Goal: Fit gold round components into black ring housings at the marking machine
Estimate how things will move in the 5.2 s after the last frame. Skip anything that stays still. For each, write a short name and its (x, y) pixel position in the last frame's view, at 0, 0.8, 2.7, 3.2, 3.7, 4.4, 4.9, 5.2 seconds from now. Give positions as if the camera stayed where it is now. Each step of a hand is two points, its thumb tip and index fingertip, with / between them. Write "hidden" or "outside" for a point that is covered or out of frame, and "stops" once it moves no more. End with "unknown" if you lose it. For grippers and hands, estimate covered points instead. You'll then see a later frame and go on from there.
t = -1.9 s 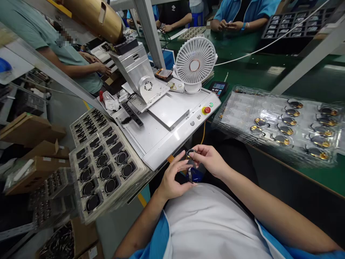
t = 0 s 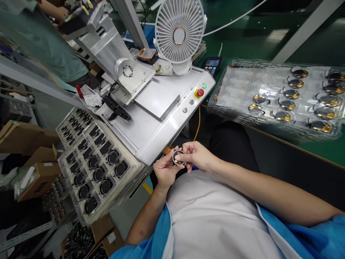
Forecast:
black ring housing: hidden hidden (99, 18) (99, 18) (86, 13) (152, 96) (179, 130) (191, 144)
black ring housing: (93, 162) (93, 162) (90, 169) (79, 174) (12, 120) (92, 9) outside outside
left hand: (184, 166)/(173, 151) (180, 163)/(163, 145) (98, 166)/(96, 160) (94, 175)/(97, 173) (60, 128)/(66, 129) (129, 56)/(107, 23) (157, 173)/(157, 150) (181, 157)/(178, 144)
right hand: (171, 159)/(186, 157) (170, 102)/(181, 106) unknown

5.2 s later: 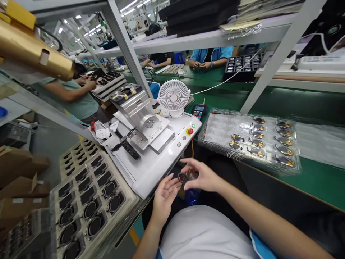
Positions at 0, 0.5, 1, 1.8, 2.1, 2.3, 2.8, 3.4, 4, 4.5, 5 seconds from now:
black ring housing: (186, 176) (180, 188) (180, 191) (175, 191) (175, 198) (172, 202) (185, 200) (182, 198) (174, 193) stops
gold and black round component: (236, 137) (237, 137) (237, 136) (176, 169) (174, 136) (177, 138) (177, 171) (179, 175) (175, 191) stops
left hand: (176, 188)/(174, 176) (182, 191)/(178, 179) (182, 196)/(178, 183) (177, 200)/(176, 176) (176, 208)/(172, 176) (177, 214)/(167, 178) (191, 209)/(181, 178) (185, 208)/(183, 184) (176, 203)/(170, 185) (178, 206)/(169, 185) (180, 206)/(168, 185)
right hand: (183, 185)/(181, 160) (215, 147)/(216, 144) (235, 136)/(238, 137) (179, 166)/(181, 168) (172, 131)/(174, 130) (173, 135)/(179, 133) (174, 175)/(174, 173) (176, 183)/(181, 178) (173, 192)/(182, 188) (173, 196)/(179, 186) (173, 194)/(179, 184)

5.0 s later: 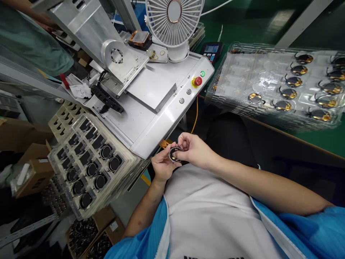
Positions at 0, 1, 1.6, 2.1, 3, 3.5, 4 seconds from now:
black ring housing: (175, 154) (165, 146) (172, 147) (173, 147) hidden hidden hidden
black ring housing: (106, 151) (106, 151) (106, 151) (106, 151) (106, 151) (105, 156) (97, 162)
gold and black round component: (175, 154) (165, 145) (172, 147) (173, 147) hidden hidden hidden
left hand: (181, 164)/(168, 147) (168, 152)/(159, 141) (176, 155)/(155, 138) (175, 154)/(159, 138) (174, 154)/(173, 148) (119, 163)/(107, 151) (101, 170)/(101, 170)
right hand: (173, 155)/(180, 145) (162, 129)/(174, 128) (163, 126)/(177, 126) (167, 151)/(177, 151) unknown

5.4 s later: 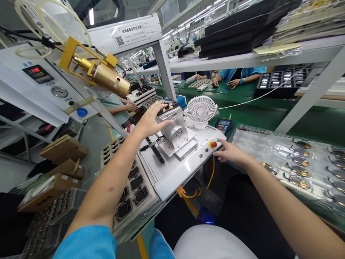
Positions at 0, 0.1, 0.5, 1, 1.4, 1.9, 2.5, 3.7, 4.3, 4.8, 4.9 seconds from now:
black ring housing: hidden hidden hidden (202, 196) (197, 200) (202, 207) (193, 207) (204, 211) (201, 208) (193, 200) (192, 200)
gold and black round component: (267, 168) (267, 168) (267, 168) (267, 168) (267, 166) (212, 183) (197, 184) (200, 177) (202, 185) (194, 199) (193, 199)
left hand: (173, 122)/(167, 106) (172, 130)/(167, 109) (177, 202)/(180, 183) (204, 202)/(200, 187) (200, 204)/(196, 190) (200, 213)/(203, 188) (192, 213)/(194, 185) (211, 225)/(200, 189) (205, 220)/(197, 191) (197, 214)/(188, 190) (197, 214)/(188, 190)
right hand: (213, 153)/(216, 140) (212, 157)/(215, 142) (213, 159)/(215, 144) (201, 215)/(200, 187) (264, 164)/(268, 163) (218, 186)/(214, 190) (200, 187)/(199, 192) (198, 181)/(196, 179) (198, 185)/(205, 188) (191, 201)/(199, 194) (192, 201)/(199, 193)

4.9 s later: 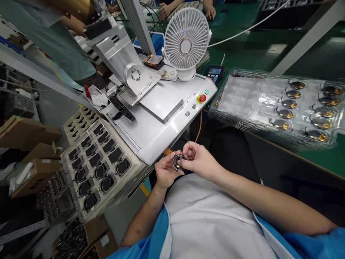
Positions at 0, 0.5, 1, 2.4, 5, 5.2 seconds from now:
black ring housing: (178, 162) (188, 158) (192, 154) (136, 166) hidden hidden
black ring housing: (95, 10) (95, 10) (95, 10) (95, 10) (95, 10) (102, 24)
black ring housing: (100, 170) (100, 170) (100, 170) (100, 170) (89, 178) (75, 168)
gold and black round component: (179, 162) (184, 161) (185, 158) (156, 160) hidden hidden
left hand: (184, 173)/(173, 154) (184, 174)/(173, 155) (182, 171)/(171, 153) (181, 162)/(164, 145) (96, 182)/(100, 180) (87, 177)/(92, 175)
right hand: (178, 164)/(184, 154) (180, 163)/(184, 154) (174, 162)/(183, 153) (170, 152)/(181, 151) (170, 37)/(170, 31) (119, 32)/(107, 19)

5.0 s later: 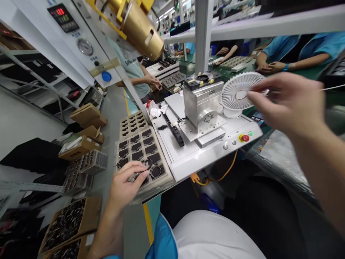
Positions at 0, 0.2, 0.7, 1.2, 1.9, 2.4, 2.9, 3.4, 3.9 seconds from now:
black ring housing: (202, 78) (198, 77) (215, 60) hidden hidden (227, 192) (218, 193) (219, 194) (225, 200)
black ring housing: (146, 166) (148, 156) (195, 76) (211, 75) (218, 68) (218, 68) hidden hidden hidden
gold and black round component: outside outside outside outside outside outside outside (343, 155) (236, 176)
left hand: (146, 171)/(147, 172) (147, 165)/(150, 165) (194, 82)/(196, 84) (210, 100)/(205, 77) (212, 194)/(212, 179) (228, 198)/(225, 182) (222, 198)/(217, 184) (223, 202)/(219, 186) (228, 218)/(227, 180)
right hand: (244, 92)/(245, 88) (203, 80)/(199, 72) (209, 71)/(210, 57) (241, 149)/(247, 135) (239, 154)/(246, 138) (223, 209)/(226, 178) outside (341, 156)/outside (234, 178)/(227, 172)

